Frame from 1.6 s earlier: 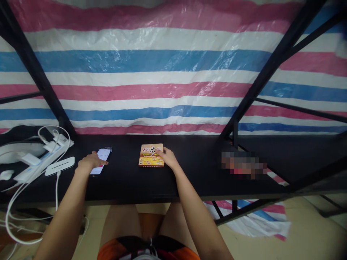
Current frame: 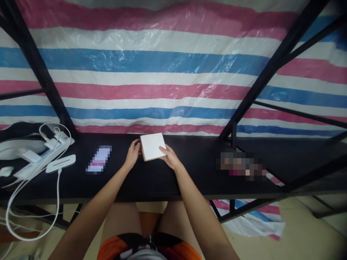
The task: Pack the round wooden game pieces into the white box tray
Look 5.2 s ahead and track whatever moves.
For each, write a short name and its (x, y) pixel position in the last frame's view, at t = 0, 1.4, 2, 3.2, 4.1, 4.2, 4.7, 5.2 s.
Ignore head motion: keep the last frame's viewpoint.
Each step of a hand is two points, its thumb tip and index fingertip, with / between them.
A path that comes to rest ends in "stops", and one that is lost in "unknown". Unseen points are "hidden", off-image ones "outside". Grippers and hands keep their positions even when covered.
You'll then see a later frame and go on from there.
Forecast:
white box tray of wooden pieces: (153, 146) hidden hidden hidden hidden hidden hidden (155, 162)
left hand: (141, 145)/(141, 141) (147, 153)/(145, 147) (142, 148)/(143, 150) (148, 158)/(147, 153) (147, 153)/(145, 149) (145, 151)/(143, 151) (143, 148)/(143, 149) (143, 146)/(145, 145)
right hand: (160, 147)/(158, 145) (157, 151)/(158, 148) (159, 152)/(158, 150) (159, 150)/(162, 159) (160, 149)/(160, 151) (160, 149)/(160, 151) (163, 147)/(161, 149) (168, 143)/(164, 143)

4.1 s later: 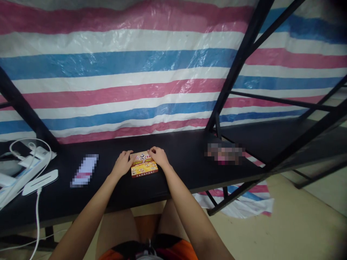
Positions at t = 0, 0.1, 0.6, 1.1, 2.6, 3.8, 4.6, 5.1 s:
yellow printed box lid: (144, 163) (143, 163) (144, 161) (141, 154) (138, 143) stops
left hand: (135, 156)/(134, 153) (133, 154)/(131, 155) (131, 152)/(131, 153) (130, 150)/(132, 149) (123, 150)/(126, 143) (131, 151)/(132, 145) (132, 151)/(134, 148) (130, 152)/(132, 151)
right hand: (148, 150)/(149, 152) (149, 150)/(149, 152) (151, 147)/(150, 150) (155, 144)/(152, 144) (150, 146)/(150, 138) (148, 147)/(148, 142) (148, 146)/(145, 147) (151, 151)/(149, 151)

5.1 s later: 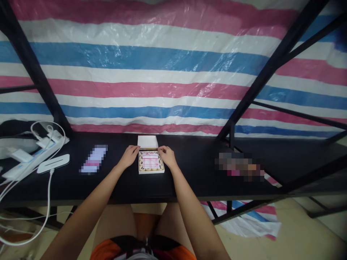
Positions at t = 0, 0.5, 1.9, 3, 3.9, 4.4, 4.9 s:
folded pink and white paper: (151, 160) (153, 155) (158, 144) (162, 145) stops
right hand: (159, 150)/(157, 150) (157, 152)/(157, 150) (163, 141)/(163, 140) (162, 147)/(161, 146) (157, 154)/(156, 152) (156, 152)/(155, 149) (159, 149)/(158, 149)

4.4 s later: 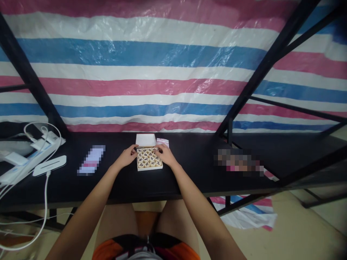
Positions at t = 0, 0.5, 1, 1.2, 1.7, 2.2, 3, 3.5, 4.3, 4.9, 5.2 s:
round wooden game piece: (155, 150) (157, 148) (163, 148) (163, 148) (162, 147) (163, 148) (162, 150) (161, 149) (160, 148) hidden hidden
right hand: (154, 150)/(154, 148) (157, 148)/(157, 148) (165, 147)/(164, 148) (166, 146)/(163, 145) (167, 147)/(165, 147) (167, 149)/(162, 146) (168, 151)/(161, 146) (163, 151)/(160, 149) (160, 150)/(158, 147) (154, 152)/(153, 151) (154, 154)/(153, 152)

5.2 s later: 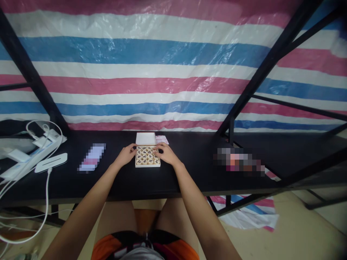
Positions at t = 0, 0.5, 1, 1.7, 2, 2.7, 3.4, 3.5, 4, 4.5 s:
round wooden game piece: (155, 149) (157, 146) (164, 147) hidden hidden hidden hidden hidden (164, 147) (164, 147)
round wooden game piece: hidden hidden hidden hidden hidden (151, 154) (155, 151) (160, 146) (172, 148) (168, 148)
right hand: (154, 153)/(153, 150) (157, 146)/(158, 145) (165, 146)/(166, 147) (157, 148)/(155, 148) (150, 155)/(151, 153) (149, 157)/(151, 155) (155, 152)/(154, 152) (161, 147)/(159, 146) (172, 149)/(172, 146) (171, 148)/(168, 146)

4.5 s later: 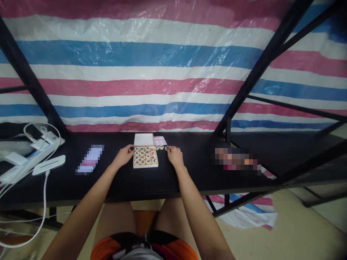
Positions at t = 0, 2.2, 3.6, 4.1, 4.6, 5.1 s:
round wooden game piece: hidden hidden (164, 144) (170, 147) stops
right hand: (169, 149)/(166, 147) (158, 166)/(150, 161) (165, 146)/(164, 146) (171, 149)/(170, 147) (168, 148)/(167, 143) (150, 162)/(151, 161)

